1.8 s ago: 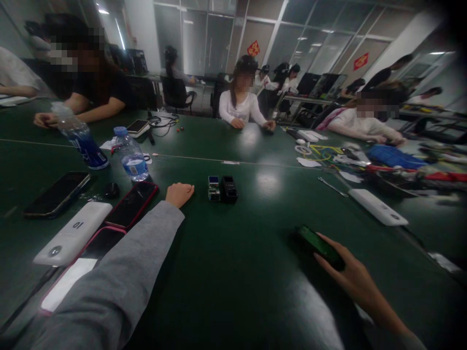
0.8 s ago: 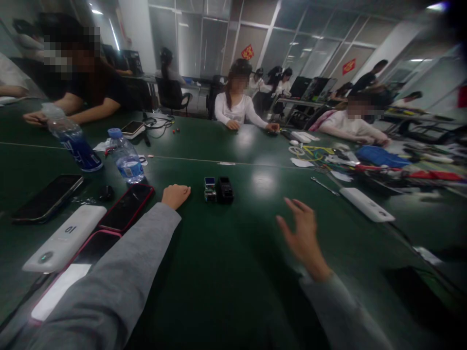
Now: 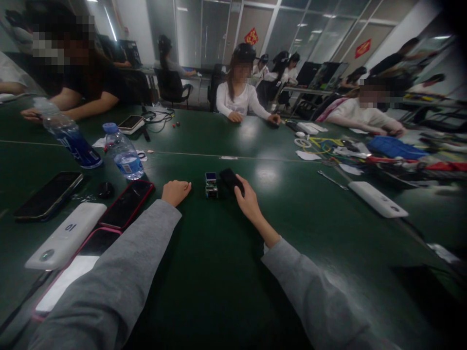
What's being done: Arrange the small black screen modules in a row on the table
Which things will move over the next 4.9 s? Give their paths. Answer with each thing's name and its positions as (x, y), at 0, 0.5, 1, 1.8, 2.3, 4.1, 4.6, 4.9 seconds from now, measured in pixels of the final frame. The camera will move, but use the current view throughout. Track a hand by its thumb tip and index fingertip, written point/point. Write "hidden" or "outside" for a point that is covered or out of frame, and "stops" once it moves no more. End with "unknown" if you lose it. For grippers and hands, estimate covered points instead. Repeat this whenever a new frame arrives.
black module casing: (231, 182) (231, 181) (234, 182) (239, 185) (313, 217) (370, 279) stops
right hand: (236, 187)/(235, 175) (237, 186)/(235, 179) (235, 185)/(240, 177) (239, 191)/(245, 180) (308, 220)/(323, 213) unknown

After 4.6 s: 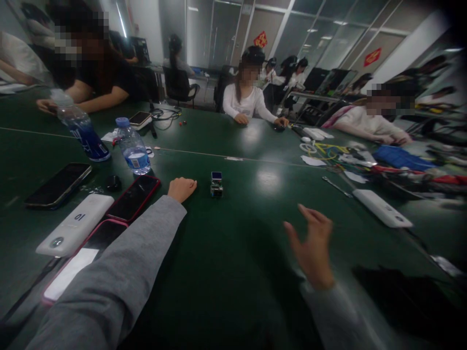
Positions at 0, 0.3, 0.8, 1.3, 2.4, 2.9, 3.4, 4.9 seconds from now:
black module casing: (381, 292) (381, 292) (381, 292) (381, 292) hidden hidden hidden (213, 188)
right hand: (272, 220)/(282, 199) (209, 194)/(218, 177) (215, 188)/(216, 178) (223, 185)/(219, 182) unknown

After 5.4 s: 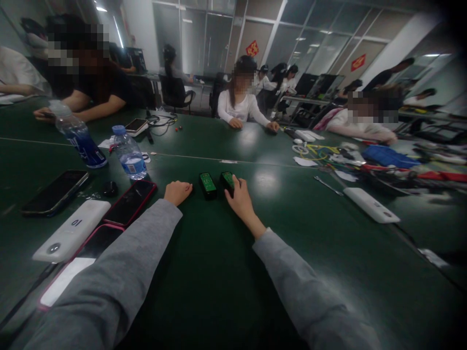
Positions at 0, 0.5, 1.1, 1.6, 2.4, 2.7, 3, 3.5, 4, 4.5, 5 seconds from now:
black module casing: (228, 187) (229, 186) (229, 182) (229, 183) (229, 181) (228, 181) (240, 180) (258, 175) (265, 187) stops
green circuit board with screen: (229, 180) (229, 180) (229, 177) (229, 179) hidden hidden hidden (248, 183) stops
right hand: (229, 191)/(235, 177) (230, 190)/(235, 180) (232, 189)/(236, 177) (233, 187)/(234, 177) (234, 192)/(232, 177) (226, 191)/(227, 179) (238, 190)/(239, 179) (254, 186)/(259, 175) (266, 191)/(270, 182) (212, 192)/(217, 179) (207, 192)/(209, 182)

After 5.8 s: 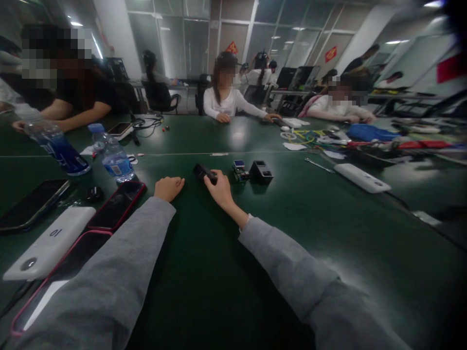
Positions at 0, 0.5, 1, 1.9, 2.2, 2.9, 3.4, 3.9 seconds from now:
black module casing: (203, 174) (210, 172) (218, 170) (196, 173) stops
right hand: (206, 177)/(210, 172) (216, 173)/(217, 172) (216, 177)/(220, 164) (190, 183)/(195, 169) (191, 183)/(193, 171) (215, 176)/(217, 161) (210, 181)/(214, 164) (237, 179)/(238, 167)

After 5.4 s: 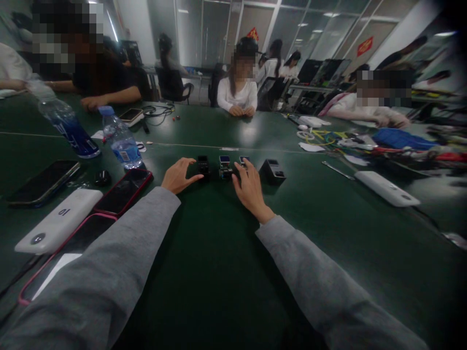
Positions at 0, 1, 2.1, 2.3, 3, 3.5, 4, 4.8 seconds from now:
black module casing: (274, 171) (265, 169) (264, 168) (263, 168) (263, 169) (263, 168) (268, 169) (268, 169)
left hand: (200, 173)/(194, 163) (202, 178)/(202, 165) (203, 179)/(204, 166) (200, 173)/(201, 164) (190, 172)/(191, 166) stops
right hand: (235, 175)/(235, 163) (267, 177)/(266, 166) (263, 175)/(264, 166) (263, 176)/(264, 166) (262, 177)/(264, 167) (261, 177)/(264, 167) (250, 176)/(247, 167) (225, 191)/(223, 172)

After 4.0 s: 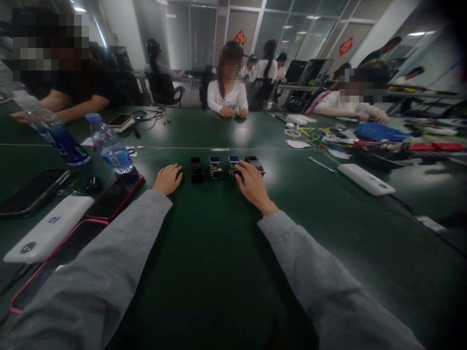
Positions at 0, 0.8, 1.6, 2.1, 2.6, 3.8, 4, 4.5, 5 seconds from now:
left hand: (181, 174)/(182, 168) (182, 174)/(182, 168) (191, 177)/(191, 163) (186, 169)/(184, 160) (185, 171)/(184, 166) stops
right hand: (239, 174)/(235, 166) (215, 190)/(212, 172) (215, 190)/(212, 172) (233, 177)/(236, 165) (231, 179)/(230, 167) (249, 175)/(250, 164) stops

